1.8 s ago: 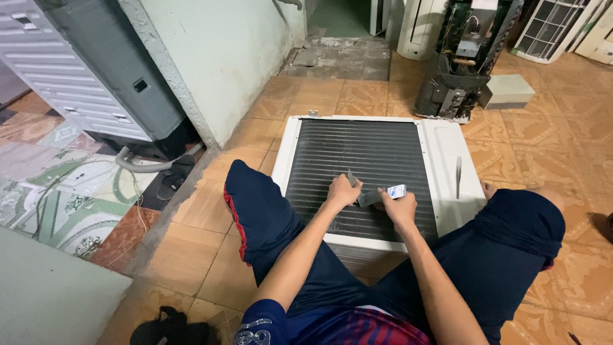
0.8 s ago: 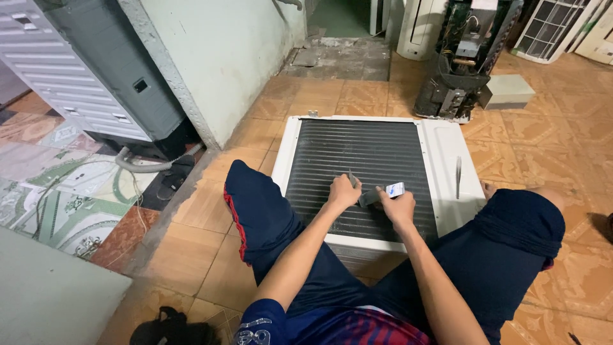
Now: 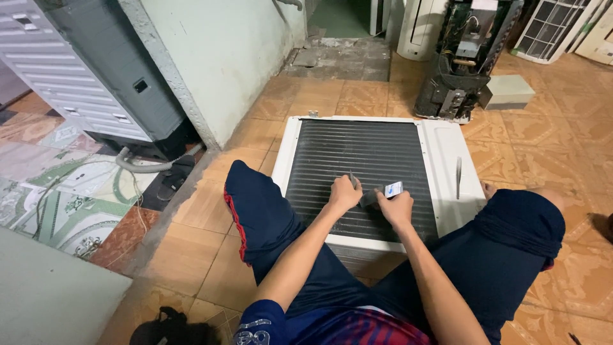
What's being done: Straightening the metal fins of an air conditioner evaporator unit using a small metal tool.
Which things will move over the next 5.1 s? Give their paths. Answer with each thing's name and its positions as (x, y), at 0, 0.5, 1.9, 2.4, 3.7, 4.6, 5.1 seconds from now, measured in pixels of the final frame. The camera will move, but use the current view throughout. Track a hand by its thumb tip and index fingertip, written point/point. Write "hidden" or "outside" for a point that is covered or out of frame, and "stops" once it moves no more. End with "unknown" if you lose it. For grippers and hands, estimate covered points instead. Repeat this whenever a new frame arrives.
right hand: (377, 193)/(388, 199) (376, 187)/(385, 204) (375, 187)/(384, 206) stops

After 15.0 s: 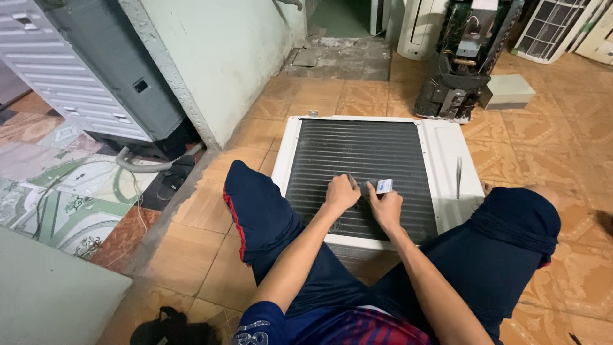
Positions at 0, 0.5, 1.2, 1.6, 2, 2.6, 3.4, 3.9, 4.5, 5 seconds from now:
right hand: (369, 183)/(377, 204) (369, 183)/(375, 201) (370, 183)/(378, 202) (369, 183)/(378, 203) (368, 185)/(376, 203) (364, 188)/(374, 203) (370, 193)/(384, 200) stops

